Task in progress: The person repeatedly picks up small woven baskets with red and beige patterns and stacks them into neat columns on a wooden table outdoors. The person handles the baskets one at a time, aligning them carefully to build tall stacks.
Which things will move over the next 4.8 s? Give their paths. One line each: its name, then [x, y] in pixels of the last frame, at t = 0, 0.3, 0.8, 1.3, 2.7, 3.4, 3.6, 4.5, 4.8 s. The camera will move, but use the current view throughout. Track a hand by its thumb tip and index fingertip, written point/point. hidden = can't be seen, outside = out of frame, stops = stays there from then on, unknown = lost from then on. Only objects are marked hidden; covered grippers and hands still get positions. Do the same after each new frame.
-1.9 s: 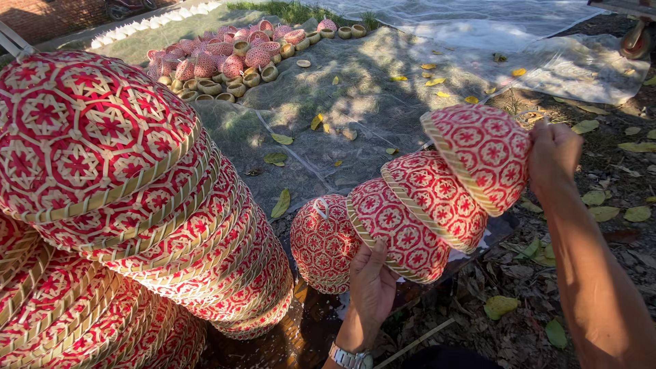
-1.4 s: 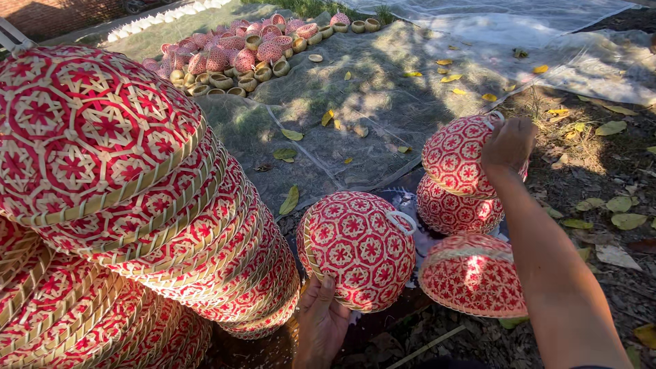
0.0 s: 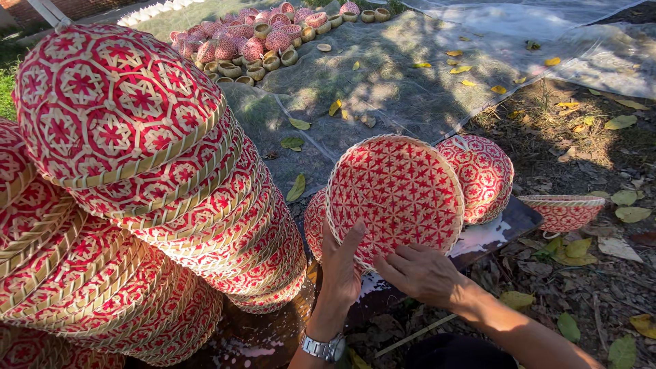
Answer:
small red and beige woven basket: [395, 200] [388, 211] [392, 210] [398, 208] [389, 163] [408, 158] [410, 169] [347, 215] [346, 218]
left hand: [352, 227]/[343, 206] [347, 241]/[344, 213] [353, 245]/[338, 209] [360, 246]/[339, 205] [337, 231]/[308, 207] [337, 221]/[320, 215] [335, 210]/[328, 208] [339, 234]/[304, 219] [348, 239]/[309, 218]
right hand: [383, 278]/[377, 254] [405, 240]/[393, 213] [404, 217]/[386, 196] [397, 211]/[377, 188] [435, 169]/[422, 157] [472, 158]/[458, 149] [473, 166]/[460, 156] [392, 200]/[383, 199] [382, 209]/[387, 195]

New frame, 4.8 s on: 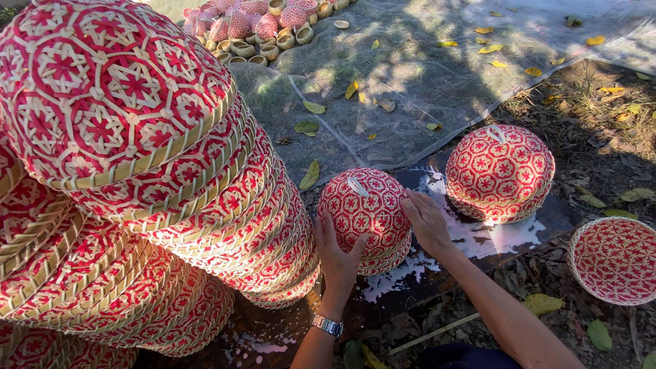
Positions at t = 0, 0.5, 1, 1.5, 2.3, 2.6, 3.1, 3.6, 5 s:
small red and beige woven basket: [616, 260] [616, 260] [616, 260] [629, 265] outside [492, 203] [436, 232] [466, 192] [456, 217]
left hand: [366, 235]/[325, 211] [372, 227]/[332, 196] [385, 303]/[374, 275] [385, 303]/[384, 289] [413, 284]/[403, 254] [393, 222]/[397, 205] [354, 222]/[374, 208] [368, 203]/[370, 185] [397, 233]/[384, 186]
right hand: [404, 204]/[409, 188] [382, 219]/[390, 188] [563, 300]/[580, 283] [547, 275]/[586, 250] outside [598, 191]/[572, 172] [526, 192]/[510, 176] [479, 241]/[470, 214] [463, 217]/[443, 184]

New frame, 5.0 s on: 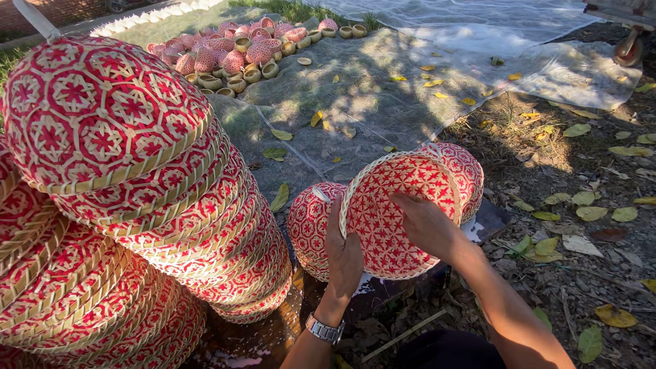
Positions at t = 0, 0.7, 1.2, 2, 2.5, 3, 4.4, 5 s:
small red and beige woven basket: [400, 215] [378, 191] [339, 182] [326, 213] [327, 214] [322, 216] stops
small red and beige woven basket: [461, 174] [461, 174] [461, 174] [461, 174] [461, 174] [438, 180] [410, 187] [404, 211]
left hand: [353, 234]/[340, 194] [334, 212]/[315, 184] [333, 233]/[309, 210] [325, 247]/[288, 241] [331, 254]/[288, 238] [333, 288]/[306, 264] [338, 206]/[341, 192] [357, 230]/[344, 192]
right hand: [406, 216]/[388, 190] [394, 256]/[382, 236] [395, 159]/[381, 149] [364, 179]/[365, 189] [371, 184]/[378, 168] [433, 145]/[443, 149] [421, 230]/[430, 205] [402, 239]/[387, 209]

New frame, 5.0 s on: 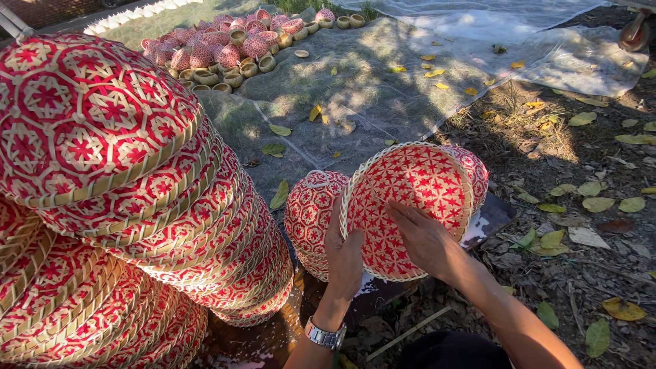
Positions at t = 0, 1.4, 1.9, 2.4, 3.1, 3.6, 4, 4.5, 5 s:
small red and beige woven basket: [408, 210] [425, 204] [413, 151] [332, 182] [323, 204] stops
small red and beige woven basket: [472, 174] [472, 174] [472, 174] [472, 174] [472, 174] [472, 174] [439, 179] [448, 180] [455, 216]
left hand: [359, 230]/[345, 190] [374, 231]/[360, 184] [359, 206]/[325, 169] [333, 224]/[284, 198] [321, 232]/[282, 217] [328, 251]/[286, 235] [336, 278]/[307, 258] [390, 277]/[378, 253] [421, 243]/[428, 238]
right hand: [406, 237]/[390, 207] [413, 227]/[391, 198] [431, 224]/[425, 203] [388, 151]/[372, 154] [363, 178]/[362, 182] [408, 174]/[417, 160] [442, 156]/[455, 160] [483, 141]/[488, 153] [504, 161]/[506, 174]

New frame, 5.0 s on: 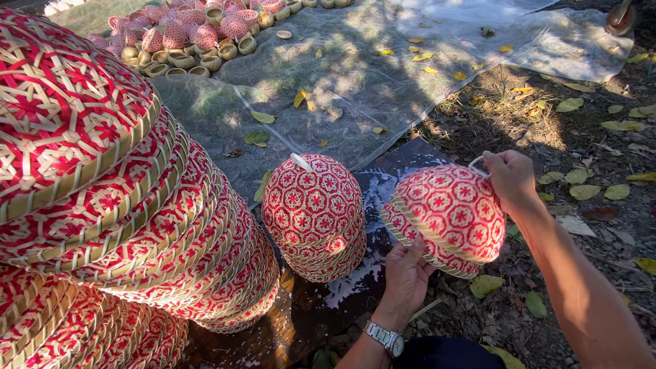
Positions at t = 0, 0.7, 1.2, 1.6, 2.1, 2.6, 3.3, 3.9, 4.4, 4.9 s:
small red and beige woven basket: [451, 213] [458, 175] [474, 172] [474, 172] [474, 172] [474, 172] hidden hidden hidden hidden
small red and beige woven basket: [430, 242] [421, 254] [468, 256] [478, 256] [485, 218] [486, 165] [487, 180] stops
small red and beige woven basket: [423, 251] [385, 294] [404, 287] [422, 280] [421, 261] [415, 266] [426, 244] [446, 246] [459, 213] [427, 233]
left hand: [413, 240]/[420, 234] [361, 266]/[371, 253] [366, 248]/[382, 236] [378, 234]/[395, 228] [384, 224]/[396, 227] [362, 256]/[374, 250] [359, 247]/[378, 234] [420, 247]/[401, 211] [399, 241]/[376, 212] [383, 237]/[370, 209]
right hand: [497, 150]/[499, 164] [475, 168]/[480, 166] [480, 235]/[478, 212] [498, 185]/[490, 190] [528, 157]/[524, 166] [524, 126]/[529, 139] [500, 216]/[471, 216] [499, 223]/[483, 213] [475, 245]/[487, 229] [411, 302]/[407, 276]

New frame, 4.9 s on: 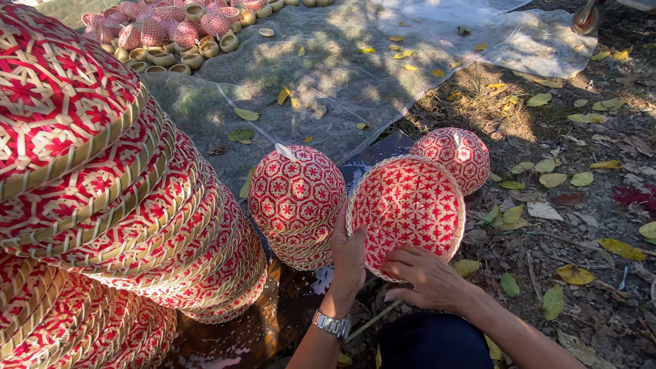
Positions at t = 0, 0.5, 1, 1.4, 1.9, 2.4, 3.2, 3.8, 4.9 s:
small red and beige woven basket: [406, 217] [403, 243] [403, 245] [403, 245] [416, 221] [418, 218] [437, 179] [388, 205] [293, 172]
left hand: [365, 222]/[352, 198] [368, 250]/[361, 218] [368, 258]/[365, 220] [367, 258]/[362, 219] [373, 241]/[365, 197] [377, 238]/[367, 192] [368, 216]/[349, 191] [322, 202]/[338, 190] [284, 250]/[284, 238]
right hand: [392, 282]/[388, 259] [378, 261]/[381, 233] [377, 268]/[379, 235] [386, 270]/[379, 237] [416, 232]/[401, 206] [411, 228]/[394, 198] [507, 183]/[491, 168] [422, 180]/[420, 130] [284, 117]/[297, 119]

